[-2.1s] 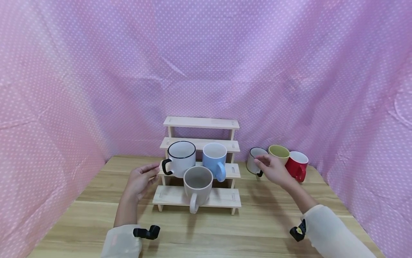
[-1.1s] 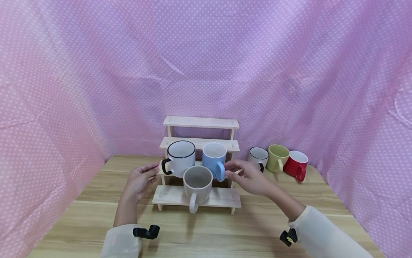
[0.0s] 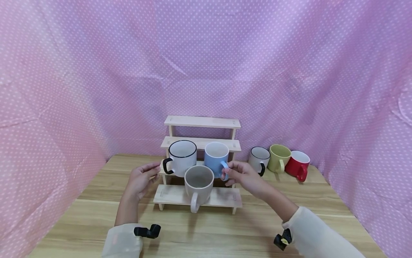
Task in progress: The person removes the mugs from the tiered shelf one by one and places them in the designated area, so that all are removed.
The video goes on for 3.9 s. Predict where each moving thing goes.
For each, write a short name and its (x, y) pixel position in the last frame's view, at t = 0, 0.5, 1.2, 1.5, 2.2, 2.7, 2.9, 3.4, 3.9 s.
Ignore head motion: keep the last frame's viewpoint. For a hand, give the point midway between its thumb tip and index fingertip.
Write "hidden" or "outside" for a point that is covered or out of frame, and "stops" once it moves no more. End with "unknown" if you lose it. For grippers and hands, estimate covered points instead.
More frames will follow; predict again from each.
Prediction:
light blue mug: (216, 158) (219, 159) (222, 161) (229, 159) (253, 150) (272, 152) (281, 153) (297, 162) (305, 172)
right hand: (222, 173) (230, 170) (235, 167) (242, 166) (269, 161) (287, 163) (295, 165) (307, 176) (315, 187)

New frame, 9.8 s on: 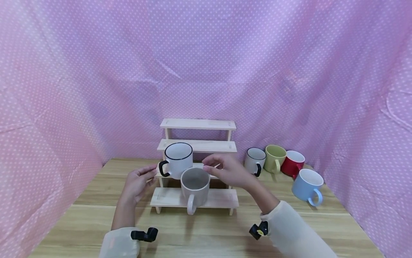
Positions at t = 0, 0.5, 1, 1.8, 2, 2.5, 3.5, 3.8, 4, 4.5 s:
white mug with black rim and handle: (179, 160) (179, 160) (179, 160) (179, 160) (179, 159) (179, 159) (172, 159) (169, 159) (166, 160) (168, 152)
right hand: (201, 168) (176, 172) (159, 172) (154, 174) (152, 173) (151, 170) (155, 171) (157, 170) (157, 169) (161, 161)

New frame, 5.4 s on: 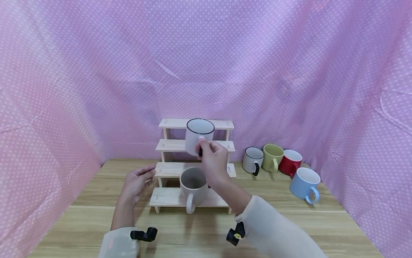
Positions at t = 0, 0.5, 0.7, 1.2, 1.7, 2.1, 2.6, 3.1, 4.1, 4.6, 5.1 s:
white mug with black rim and handle: (200, 137) (223, 132) (233, 131) (257, 137) (274, 147) (283, 158) (287, 173) (285, 182) stops
right hand: (196, 143) (221, 138) (232, 137) (258, 140) (278, 152) (288, 163) (294, 177) (293, 186) (291, 191) (294, 191) (286, 180)

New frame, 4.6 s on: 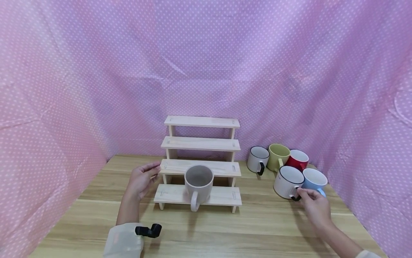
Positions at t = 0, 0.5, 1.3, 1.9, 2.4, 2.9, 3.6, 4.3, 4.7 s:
taupe mug: (199, 184) (199, 184) (199, 184) (199, 184) (199, 184) (199, 184) (202, 184) (207, 184) (209, 187)
right hand: (299, 192) (292, 181) (246, 181) (211, 201) (194, 214) (190, 211) (209, 202) (223, 192) (226, 193)

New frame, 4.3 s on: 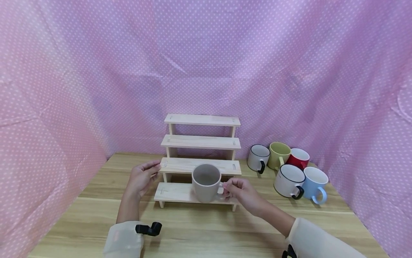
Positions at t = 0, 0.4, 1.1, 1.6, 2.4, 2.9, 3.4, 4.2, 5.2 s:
taupe mug: (207, 183) (209, 185) (224, 174) (247, 162) (267, 162) (267, 172) (268, 181) stops
right hand: (223, 191) (226, 191) (243, 182) (266, 173) (280, 177) (275, 186) (274, 193) stops

